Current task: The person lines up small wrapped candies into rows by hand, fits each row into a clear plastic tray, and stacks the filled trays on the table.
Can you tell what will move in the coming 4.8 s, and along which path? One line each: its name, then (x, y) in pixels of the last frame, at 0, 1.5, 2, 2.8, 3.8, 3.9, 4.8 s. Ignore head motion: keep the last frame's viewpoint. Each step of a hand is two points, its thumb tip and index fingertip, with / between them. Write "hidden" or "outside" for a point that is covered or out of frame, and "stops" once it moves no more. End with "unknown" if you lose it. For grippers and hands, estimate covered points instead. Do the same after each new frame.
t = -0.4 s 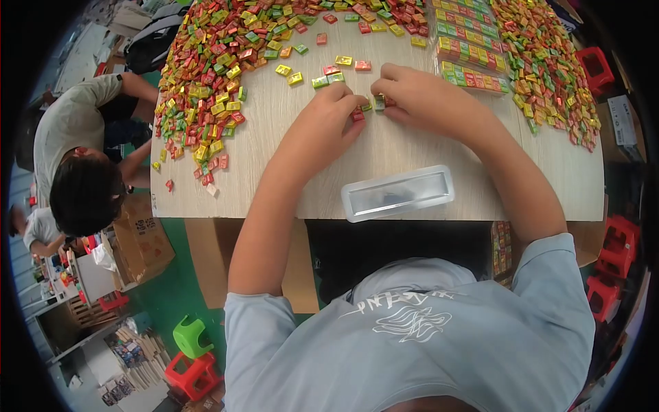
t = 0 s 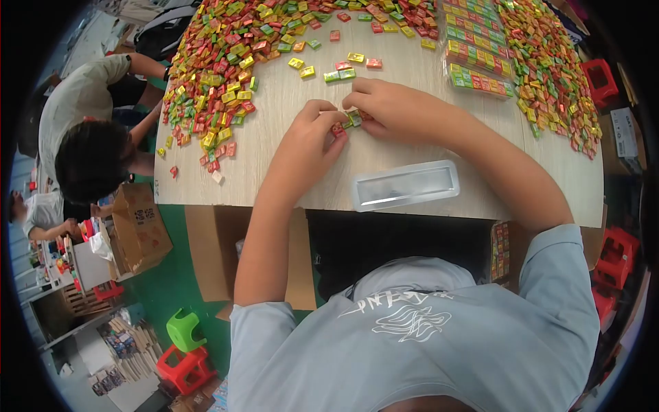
row of wrapped candies: (351, 121) (337, 129) (336, 127) (338, 128) (350, 125) (350, 124) (396, 187)
orange-red wrapped candy: (374, 64) (387, 100) (366, 115) (368, 114) (368, 118) (368, 119) (422, 176)
red wrapped candy: (343, 66) (343, 66) (343, 66) (386, 105) (377, 116) hidden hidden
left hand: (344, 140)/(343, 124) (324, 147)/(320, 127) (324, 148)/(319, 125) (322, 147)/(318, 126) (347, 136)/(339, 121) (350, 133)/(341, 121) (391, 200)/(381, 178)
right hand: (366, 122)/(353, 112) (371, 106)/(370, 100) (377, 119)/(371, 114) (388, 106)/(387, 102) (365, 133)/(354, 112) (365, 138)/(353, 118) (416, 195)/(405, 175)

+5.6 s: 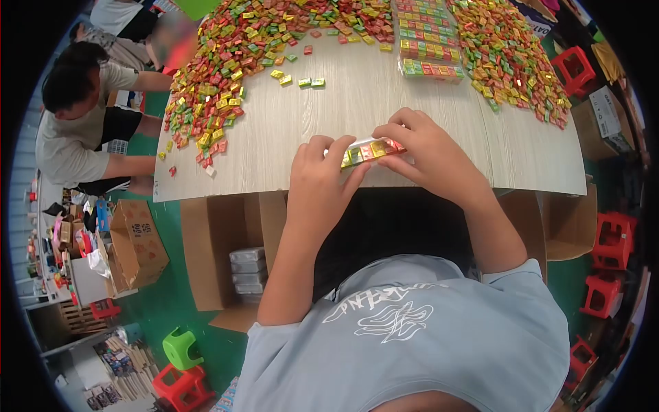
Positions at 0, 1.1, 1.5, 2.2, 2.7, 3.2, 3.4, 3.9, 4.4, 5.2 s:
row of wrapped candies: (367, 152) (368, 153) (368, 153) (367, 152) (368, 151) (377, 144) (416, 93) (432, 66) stops
orange-red wrapped candy: (388, 146) (391, 152) (391, 150) (391, 147) (392, 147) (400, 138) (440, 93) hidden hidden hidden
red wrapped candy: (397, 144) (398, 142) (399, 141) (397, 141) (398, 142) (410, 130) (448, 88) hidden hidden hidden
clear plastic tray: (367, 157) (369, 162) (370, 162) (368, 157) (368, 156) (376, 149) (416, 97) (432, 69) stops
left hand: (365, 167)/(351, 142) (367, 175)/(354, 134) (365, 175)/(355, 135) (347, 175)/(332, 140) (346, 179)/(331, 145) (346, 182)/(330, 142) (342, 181)/(326, 140) (316, 152)/(306, 134) (318, 145)/(310, 142) (315, 145)/(311, 136)
right hand: (386, 160)/(381, 137) (378, 173)/(371, 133) (378, 169)/(372, 133) (380, 166)/(375, 133) (380, 162)/(377, 135) (390, 156)/(385, 125) (430, 99)/(425, 77) (439, 80)/(443, 66) (436, 78)/(439, 61) (466, 54)/(464, 52)

